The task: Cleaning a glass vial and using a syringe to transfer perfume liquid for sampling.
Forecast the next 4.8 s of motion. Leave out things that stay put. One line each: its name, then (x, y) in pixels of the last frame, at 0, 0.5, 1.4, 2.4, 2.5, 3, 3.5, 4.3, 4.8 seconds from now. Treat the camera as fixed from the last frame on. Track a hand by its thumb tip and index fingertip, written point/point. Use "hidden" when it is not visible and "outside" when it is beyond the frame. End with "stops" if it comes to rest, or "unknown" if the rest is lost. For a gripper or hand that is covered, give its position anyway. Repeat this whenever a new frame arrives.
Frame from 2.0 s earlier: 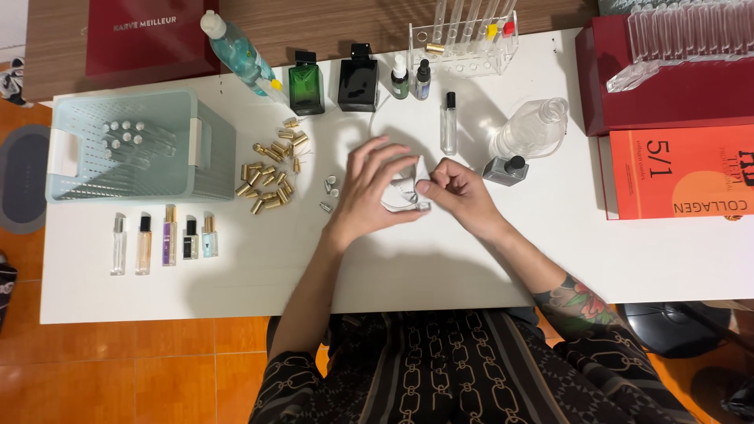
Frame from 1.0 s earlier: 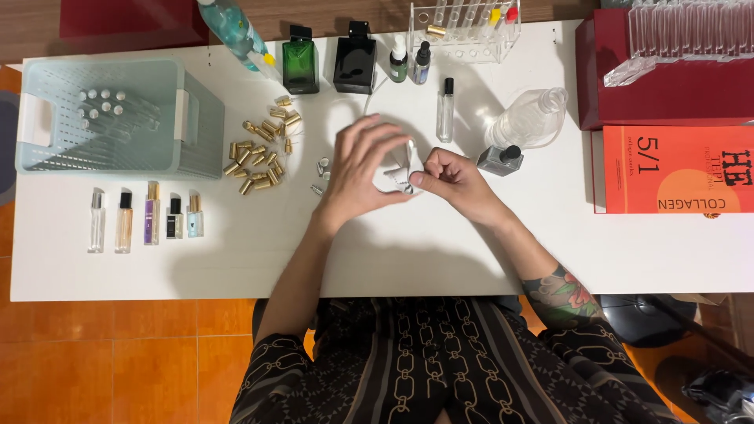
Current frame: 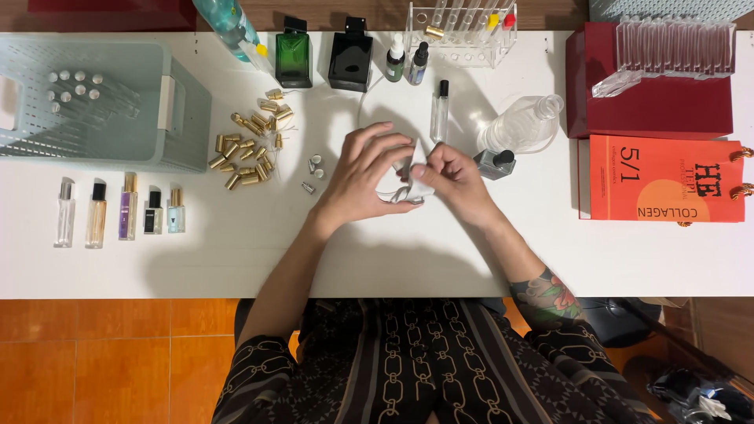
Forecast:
clear glass vial: (413, 183) (411, 183) (406, 157) (410, 186) (413, 188) (409, 163) (398, 179) (70, 97) hidden
crumpled white wipe: (416, 167) (415, 188) (394, 165) (396, 180) (400, 178) (413, 166) (410, 183) (439, 192) (460, 209)
left hand: (412, 205)/(410, 151) (417, 208)/(417, 156) (414, 190)/(399, 128) (412, 212)/(412, 155) (414, 213)/(415, 159) (414, 209)/(392, 140) (390, 196)/(384, 175) (70, 98)/(46, 89) (77, 66)/(52, 63)
right hand: (418, 171)/(439, 177) (427, 159)/(447, 164) (426, 163)/(427, 153) (416, 171)/(420, 150) (421, 165)/(426, 142) (415, 173)/(422, 146) (417, 171)/(405, 161) (446, 174)/(440, 169) (469, 195)/(467, 186)

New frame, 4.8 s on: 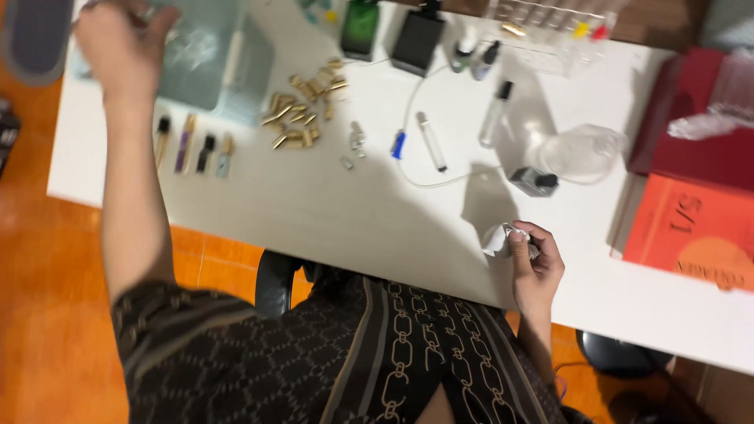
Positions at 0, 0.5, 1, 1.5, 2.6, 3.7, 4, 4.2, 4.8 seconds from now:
crumpled white wipe: (502, 240) (596, 221) (625, 249) stops
plastic syringe: (431, 141) (431, 141) (431, 141) (438, 154) (620, 154) (530, 170) (518, 179) (512, 183) (524, 185)
clear tube with blue clamp: (398, 148) (398, 148) (420, 159) (415, 211) (246, 320) (420, 273) (407, 242) (456, 251) (450, 256)
left hand: (165, 29)/(144, 24) (441, 103)/(445, 85) (455, 85)/(447, 69) (457, 122)/(449, 114) (410, 207)/(421, 189) (453, 183)/(456, 179) (435, 175)/(456, 190) (443, 170)/(451, 195) (455, 194)/(470, 200)
right hand: (517, 236)/(518, 224) (597, 239)/(612, 224) (553, 244)/(554, 232) (442, 179)/(452, 150) (547, 206)/(578, 193) (504, 218)/(525, 190) (502, 234)/(524, 210) (498, 240)/(516, 215) (517, 235)/(534, 212)

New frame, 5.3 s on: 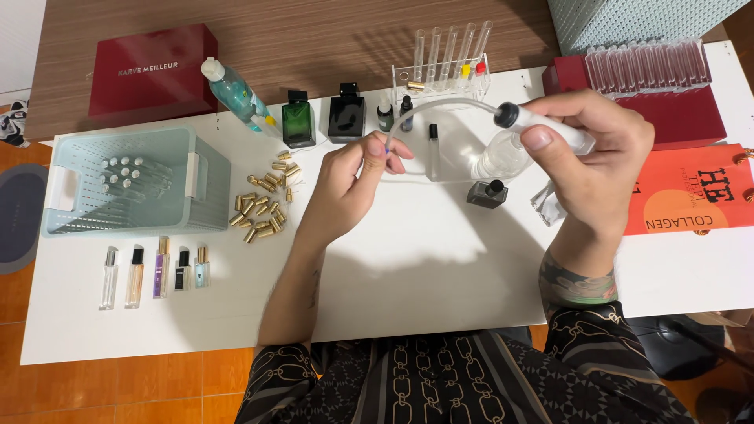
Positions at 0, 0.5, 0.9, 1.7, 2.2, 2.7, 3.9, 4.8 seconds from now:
plastic syringe: (544, 127) (571, 111) (565, 119) (407, 166) (392, 168) (389, 172) (396, 147) (480, 104)
clear tube with blue clamp: (388, 150) (383, 142) (381, 151) (325, 197) (335, 151) (327, 155) (320, 182) (384, 254)
left hand: (383, 144)/(401, 161) (381, 146)/(405, 143) (396, 187)/(385, 120) (363, 156)/(405, 147) (346, 127)/(381, 140) (336, 123)/(372, 138) (336, 123)/(377, 117) (394, 159)/(402, 144)
right hand: (529, 124)/(534, 109) (561, 106)/(558, 97) (557, 117)/(551, 106) (424, 187)/(440, 184) (412, 199)/(419, 201) (418, 221)/(426, 224) (457, 214)/(476, 187) (530, 86)/(508, 94)

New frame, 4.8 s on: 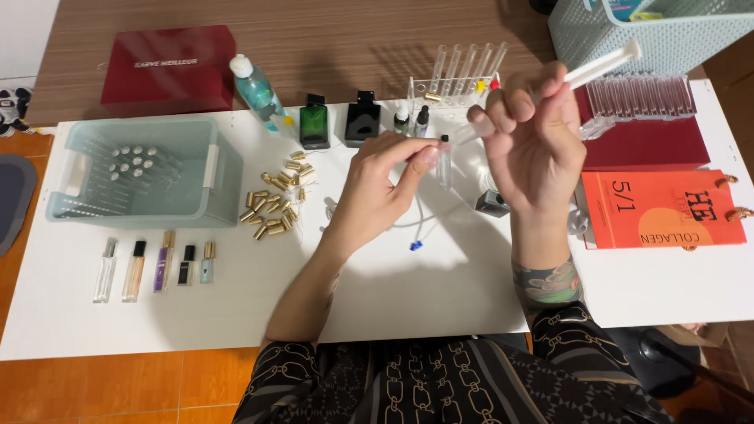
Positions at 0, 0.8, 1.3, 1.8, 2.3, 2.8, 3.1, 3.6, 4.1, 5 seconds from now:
plastic syringe: (518, 106) (518, 120) (527, 130) (527, 152) (411, 206) (418, 201) (439, 184) (431, 191) (428, 171) (468, 149)
clear tube with blue clamp: (416, 245) (410, 227) (413, 226) (427, 230) (385, 217) (395, 200) (406, 179) (371, 149) (389, 157) (405, 188)
left hand: (435, 152)/(442, 139) (441, 160)/(444, 157) (443, 170)/(448, 183) (361, 130)/(379, 147) (204, 103)/(232, 108) (245, 109)/(276, 78) (399, 170)/(411, 158) (362, 131)/(367, 104) (383, 145)/(384, 128) (381, 167)/(394, 161)
right hand: (567, 92)/(547, 98) (602, 70)/(559, 130) (622, 80)/(560, 142) (491, 162)/(498, 149) (406, 230)/(393, 204) (414, 217)/(400, 197) (420, 198)/(413, 183) (420, 205)/(410, 195) (397, 187)/(398, 165) (437, 160)/(441, 161)

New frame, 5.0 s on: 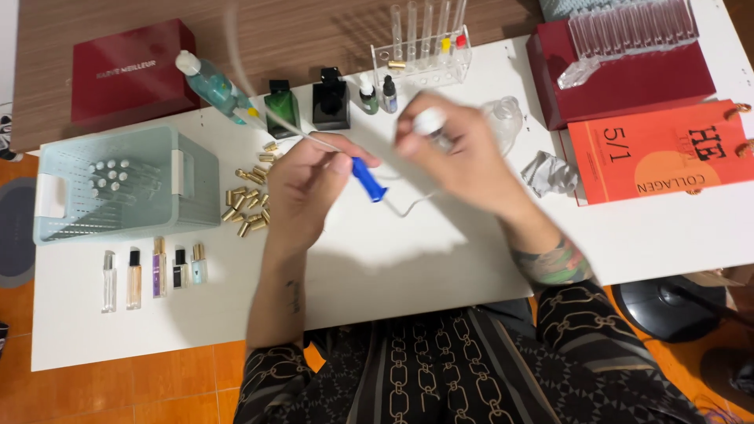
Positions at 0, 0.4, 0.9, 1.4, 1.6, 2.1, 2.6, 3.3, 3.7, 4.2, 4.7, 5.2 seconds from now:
plastic syringe: (435, 127) (619, 57) (574, 54) (546, 62) (547, 65) (547, 61) (599, 60) (667, 57) (485, 145) (505, 93) (519, 75) (503, 70)
clear tube with blue clamp: (369, 180) (364, 172) (369, 182) (387, 226) stops
clear glass vial: (582, 72) (582, 72) (582, 72) (582, 72) (582, 72) (582, 72) (582, 72) (619, 61) (437, 140) (404, 139) (420, 141) (433, 147)
left hand: (344, 159)/(357, 151) (362, 159)/(375, 144) (371, 171)/(371, 158) (360, 160)/(364, 152) (356, 160)/(363, 153) (354, 157)/(362, 149) (364, 153)/(370, 145) (412, 138)/(415, 112) (440, 175)/(427, 107) (418, 157)/(410, 113) (429, 162)/(419, 126) (438, 169)/(428, 134)
right hand: (400, 144)/(410, 143) (642, 50)/(556, 93) (653, 14)/(589, 74) (622, 10)/(582, 70) (608, 10)/(576, 73) (589, 15)/(571, 69) (653, 69)/(660, 81) (624, 63)/(637, 51) (452, 142)/(448, 109) (476, 111)/(501, 27) (525, 53)/outside (502, 56)/outside

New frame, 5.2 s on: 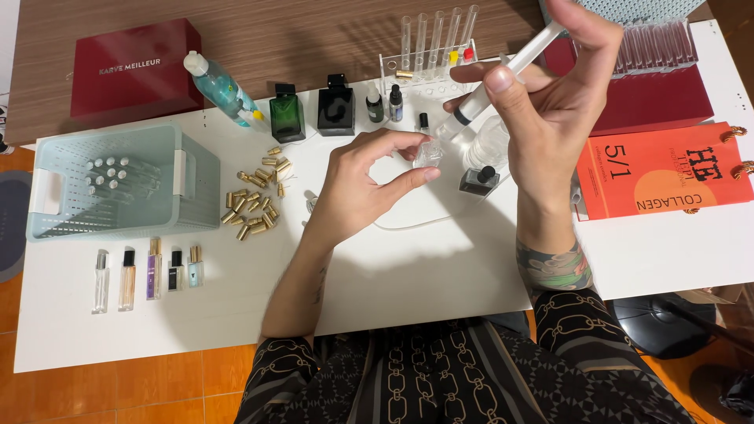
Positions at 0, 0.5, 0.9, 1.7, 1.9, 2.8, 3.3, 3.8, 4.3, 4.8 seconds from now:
plastic syringe: (497, 82) (485, 93) (476, 102) (461, 110) (500, 92) (541, 78) (540, 83) (538, 85) (507, 93) (500, 97)
clear tube with blue clamp: (386, 227) (386, 227) (386, 227) (386, 227) (386, 227) (386, 227) (352, 212) (347, 206) (310, 234) (268, 234)
clear glass vial: (429, 153) (427, 153) (427, 155) (421, 153) (414, 159) (390, 165) (383, 177) stops
left hand: (433, 175)/(424, 141) (433, 175)/(424, 141) (433, 176)/(424, 141) (430, 171)/(419, 141) (424, 171)/(416, 146) (385, 175)/(387, 152) (374, 144)/(364, 141) (367, 157)/(367, 135) (379, 160)/(366, 158) (358, 144)/(351, 145)
right hand: (497, 70)/(554, 9) (490, 73)/(533, 28) (492, 75)/(523, 53) (466, 95)/(488, 60) (507, 78)/(528, 49) (558, 63)/(585, 34) (557, 61)/(589, 36) (558, 60)/(593, 37) (532, 71)/(549, 34) (519, 78)/(548, 73)

